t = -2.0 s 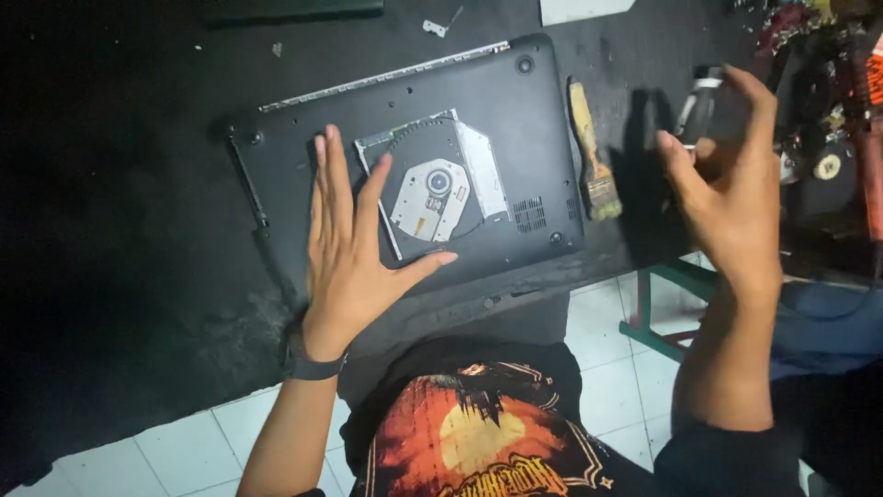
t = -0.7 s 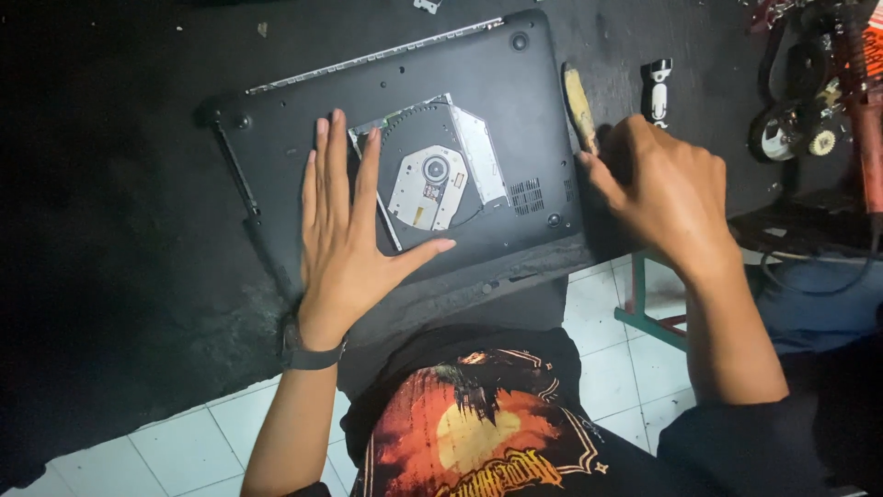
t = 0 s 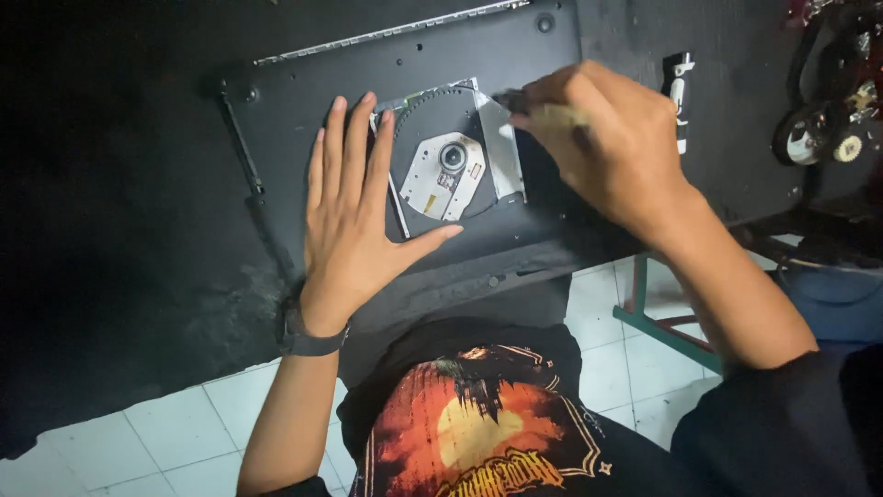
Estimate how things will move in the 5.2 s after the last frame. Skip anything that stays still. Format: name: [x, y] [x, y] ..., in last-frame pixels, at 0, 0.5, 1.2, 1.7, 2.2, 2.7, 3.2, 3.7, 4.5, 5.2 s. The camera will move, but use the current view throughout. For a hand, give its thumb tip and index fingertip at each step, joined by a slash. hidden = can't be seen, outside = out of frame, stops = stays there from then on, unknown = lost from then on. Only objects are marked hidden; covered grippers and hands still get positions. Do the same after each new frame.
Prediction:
slim laptop optical drive: [451, 159] [448, 158] [448, 160] [449, 159] [451, 161] [449, 161] [446, 162] [442, 142] [447, 164] [447, 162]
wooden-handled paintbrush: [548, 115] [561, 146] [567, 162] [675, 78] [572, 120] [486, 189] [454, 115] [394, 203] [405, 91] [506, 204]
left hand: [464, 222]/[390, 111] [464, 220]/[390, 114] [466, 221]/[394, 116] [466, 220]/[394, 116] [467, 223]/[396, 116] [461, 226]/[393, 117] [467, 236]/[368, 110] [459, 227]/[367, 117] [464, 233]/[369, 112] [460, 226]/[372, 109]
right hand: [509, 113]/[535, 104] [535, 188]/[552, 171] [534, 202]/[547, 184] [609, 103]/[627, 98] [542, 127]/[549, 127] [482, 212]/[474, 216] [435, 121]/[448, 112] [399, 246]/[396, 218] [387, 123]/[406, 98] [493, 208]/[513, 210]

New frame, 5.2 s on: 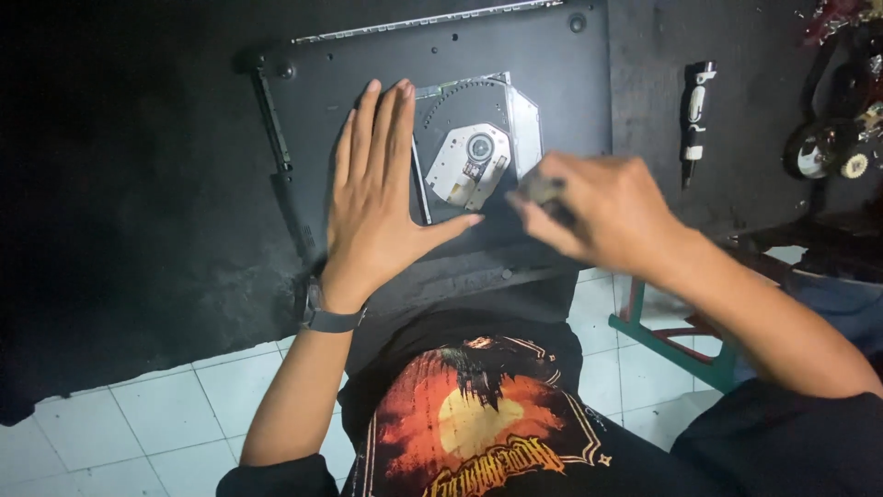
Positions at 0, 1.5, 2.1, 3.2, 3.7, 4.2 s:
slim laptop optical drive: [476, 149] [474, 154] [475, 151] [533, 69] [493, 144] [493, 144]
wooden-handled paintbrush: [535, 191] [439, 90] [490, 85] [587, 85] [555, 155] [516, 178]
left hand: [481, 214]/[410, 91] [486, 226]/[386, 97] [486, 219]/[398, 92] [484, 209]/[416, 94] [483, 212]/[440, 108] [479, 205]/[440, 105]
right hand: [518, 196]/[537, 200] [420, 94]/[439, 97] [462, 108]/[478, 99] [553, 97]/[567, 103] [525, 176]/[514, 172] [494, 192]/[494, 194]

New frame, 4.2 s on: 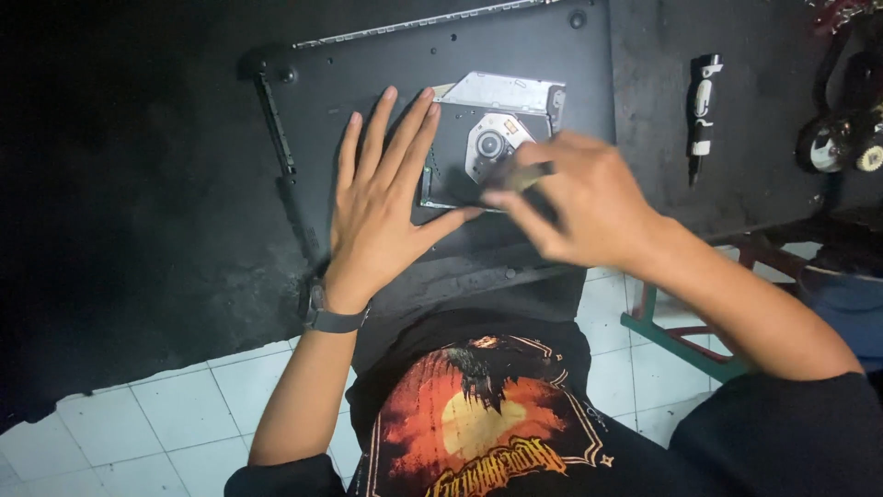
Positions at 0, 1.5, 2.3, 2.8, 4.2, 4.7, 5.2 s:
wooden-handled paintbrush: [515, 177] [533, 164] [532, 161] [459, 203] [566, 142] [544, 179] [504, 69]
left hand: [479, 205]/[438, 106] [478, 208]/[437, 107] [483, 211]/[437, 108] [483, 217]/[412, 99] [485, 206]/[421, 96] stops
right hand: [493, 192]/[494, 193] [501, 196]/[513, 196] [498, 191]/[508, 189] [448, 223]/[450, 205] [553, 153]/[553, 152] [521, 200]/[528, 191] [492, 70]/[513, 71]

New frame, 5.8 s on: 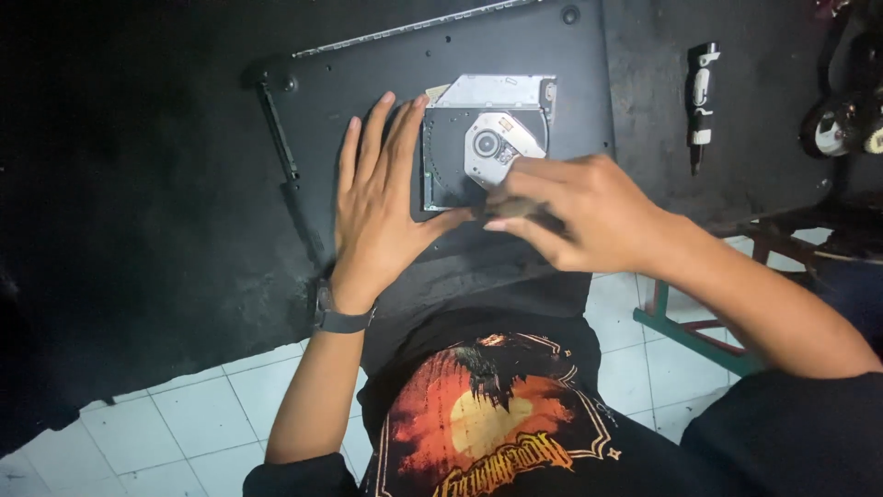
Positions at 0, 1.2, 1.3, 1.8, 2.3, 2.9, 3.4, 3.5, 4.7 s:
slim laptop optical drive: [488, 144] [453, 158] [461, 141] [433, 94] [417, 105] [423, 163] [421, 163] [420, 163] [428, 121]
wooden-handled paintbrush: [510, 208] [646, 104] stops
black and white screwdriver: [701, 104] [701, 104] [701, 104] [701, 104] [701, 104] [703, 64] [734, 78] [739, 79] [674, 76]
left hand: [484, 207]/[424, 105] [442, 243]/[372, 117] [420, 230]/[323, 107] [388, 177]/[386, 157] [400, 174]/[366, 162] [359, 167]/[361, 135] [351, 166]/[375, 163] [350, 166]/[374, 163] [386, 75]/[362, 54]
right hand: [496, 224]/[498, 212] [496, 155]/[488, 156] [504, 148]/[497, 139] [465, 155]/[454, 113] [481, 158]/[490, 104] [649, 81]/[680, 95] [711, 90]/[785, 75] [713, 89]/[808, 57] [494, 74]/[478, 100]

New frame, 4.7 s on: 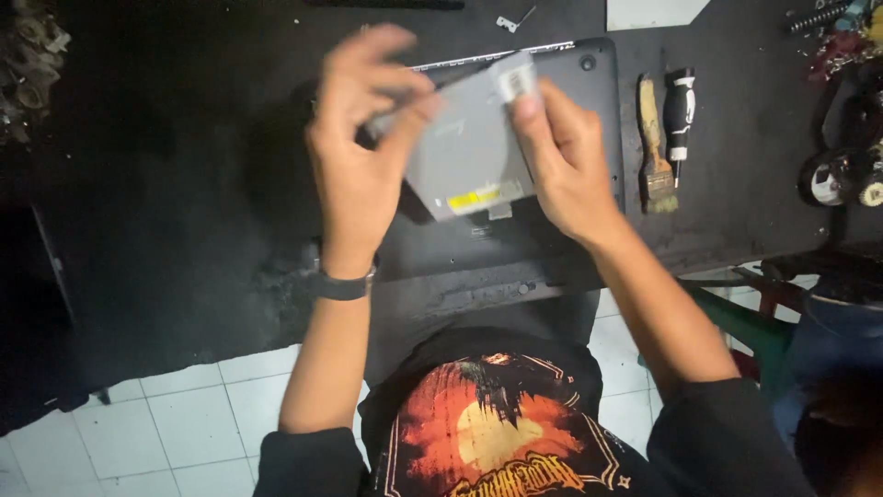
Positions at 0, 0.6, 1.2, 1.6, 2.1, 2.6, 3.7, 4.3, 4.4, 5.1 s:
slim laptop optical drive: [462, 138] [450, 129] [443, 123] [472, 97] [443, 95] [452, 114] [418, 91] [405, 86] [404, 87] [422, 103]
left hand: [432, 96]/[415, 77] [393, 85]/[402, 129] [378, 83]/[401, 114] [339, 97]/[438, 69] [394, 93]/[331, 33] [455, 118]/[401, 57] [393, 95]/[371, 62] [378, 98]/[356, 66] [372, 95]/[360, 66] [389, 103]/[336, 58]
right hand: [523, 103]/[505, 126] [519, 95]/[534, 143] [510, 98]/[514, 126] [564, 99]/[537, 104] [521, 120]/[522, 13] [493, 104]/[493, 98] [488, 114]/[485, 100] [493, 105]/[503, 122] [495, 106]/[497, 123] [500, 107]/[499, 143]

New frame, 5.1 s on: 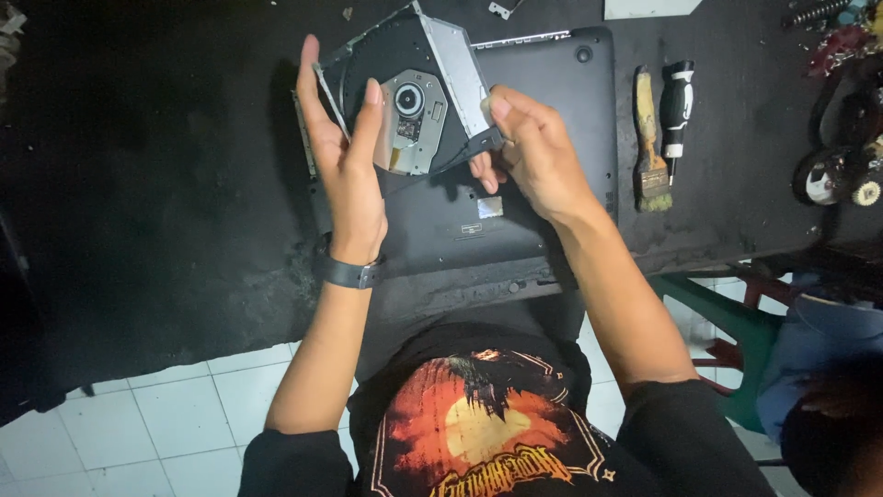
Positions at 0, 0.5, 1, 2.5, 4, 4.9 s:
slim laptop optical drive: [407, 97] [452, 119] [511, 229] [492, 288] [525, 263] [464, 237]
left hand: [371, 96]/[313, 46] [444, 168]/[458, 150] [495, 277]/[494, 251] [499, 264]/[490, 270] [514, 282]/[515, 257] [472, 234]/[447, 205]
right hand: [491, 102]/[490, 140] [527, 113]/[527, 177] [551, 243]/[594, 218] [524, 241]/[522, 228] [552, 254]/[540, 251] [514, 220]/[497, 208]

